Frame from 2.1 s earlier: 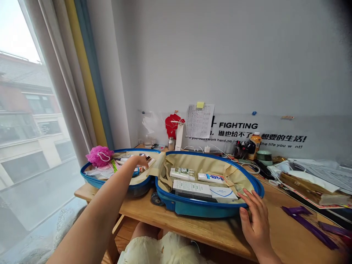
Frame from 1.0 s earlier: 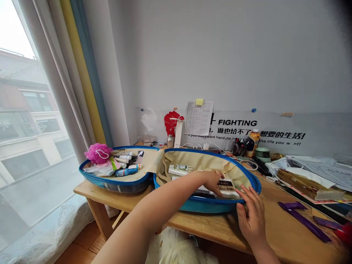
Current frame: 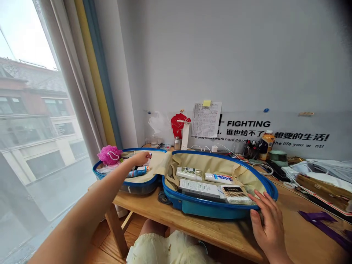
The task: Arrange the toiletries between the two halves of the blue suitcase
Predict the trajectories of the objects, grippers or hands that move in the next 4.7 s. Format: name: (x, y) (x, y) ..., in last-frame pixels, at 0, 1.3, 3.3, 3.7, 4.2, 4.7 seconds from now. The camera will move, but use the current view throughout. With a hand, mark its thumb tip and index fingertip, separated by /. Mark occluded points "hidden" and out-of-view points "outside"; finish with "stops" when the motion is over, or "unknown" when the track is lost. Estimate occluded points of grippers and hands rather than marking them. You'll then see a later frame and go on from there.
small blue bottle: (137, 172) (186, 146) hidden (216, 171) stops
left hand: (149, 160)/(152, 159) (188, 146)/(186, 144) unknown

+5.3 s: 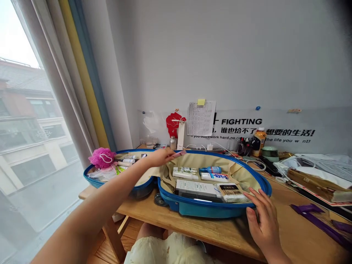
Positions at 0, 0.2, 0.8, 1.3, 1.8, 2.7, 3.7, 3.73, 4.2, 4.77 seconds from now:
slim pink packet: (176, 155) (187, 170) (184, 178) stops
green and white packet: (119, 170) (119, 170) (119, 170) (119, 170) (120, 171) (193, 171) (187, 172) stops
green toothbrush: hidden hidden hidden hidden hidden (122, 170) (120, 171) (120, 171) (119, 171) (146, 142)
left hand: (172, 157)/(173, 156) (186, 172)/(186, 169) (186, 173)/(188, 172) (117, 164)/(121, 165) (115, 169)/(119, 169) (191, 172)/(192, 169) (125, 163)/(130, 162) (122, 165)/(128, 164) (119, 170)/(124, 168) (146, 146)/(147, 143)

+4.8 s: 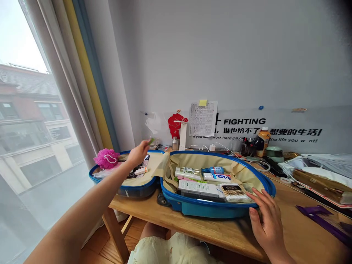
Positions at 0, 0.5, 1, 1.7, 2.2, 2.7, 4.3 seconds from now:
green toothbrush: (149, 143) (198, 177) (195, 177) (196, 180) stops
pale tube with orange end: (141, 170) (141, 170) (141, 170) (141, 170) (142, 171) (156, 152) (187, 166)
left hand: (148, 147)/(149, 144) (193, 178)/(197, 173) (190, 173)/(193, 172) (121, 167)/(121, 167) (140, 174)/(144, 168) (156, 157)/(154, 154) (134, 165)/(133, 160)

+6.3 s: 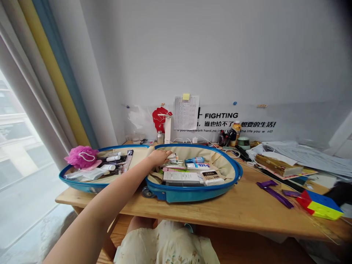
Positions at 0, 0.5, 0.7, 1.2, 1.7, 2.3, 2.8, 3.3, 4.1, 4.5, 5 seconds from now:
small white bottle: (113, 158) (113, 158) (113, 158) (113, 158) (113, 158) (114, 156) (121, 145) (169, 153) (170, 157) stops
left hand: (168, 160)/(170, 154) (172, 158)/(171, 152) (170, 159)/(172, 152) (170, 166)/(176, 155) (169, 158)/(171, 152) (118, 161)/(117, 156) (124, 147)/(125, 144) (170, 157)/(171, 153) (165, 150)/(165, 146) (124, 155)/(123, 150) (120, 157)/(118, 153)

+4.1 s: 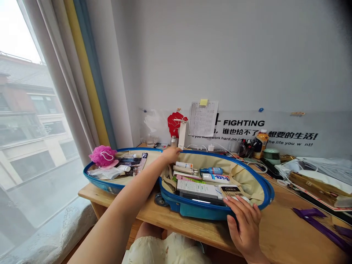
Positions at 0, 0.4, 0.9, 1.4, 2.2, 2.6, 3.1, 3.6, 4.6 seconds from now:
small white tube: hidden hidden (132, 158) (148, 141) (172, 159) (186, 170) stops
wide white tube: (124, 169) (124, 169) (124, 169) (124, 169) (124, 169) (125, 168) (125, 167) (145, 146) (186, 177)
left hand: (180, 157)/(180, 152) (139, 157)/(138, 152) (135, 159)/(134, 154) (148, 148)/(149, 143) unknown

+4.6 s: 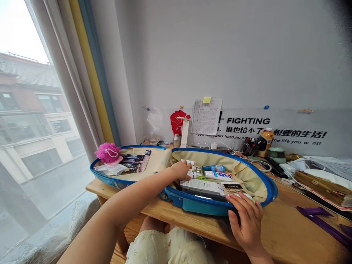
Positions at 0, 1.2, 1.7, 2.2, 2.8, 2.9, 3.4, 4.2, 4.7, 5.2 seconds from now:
small dark jar: (139, 168) (139, 168) (138, 168) (139, 169) (138, 169) (138, 169) (135, 169) (150, 156) (204, 173) (202, 174)
left hand: (190, 179)/(190, 168) (144, 162)/(142, 159) (137, 169)/(140, 170) (137, 170)/(140, 169) (139, 168)/(141, 167) (141, 164)/(142, 163) (135, 166)/(133, 169) (151, 155)/(150, 158) (209, 176)/(206, 172) (199, 174)/(207, 171)

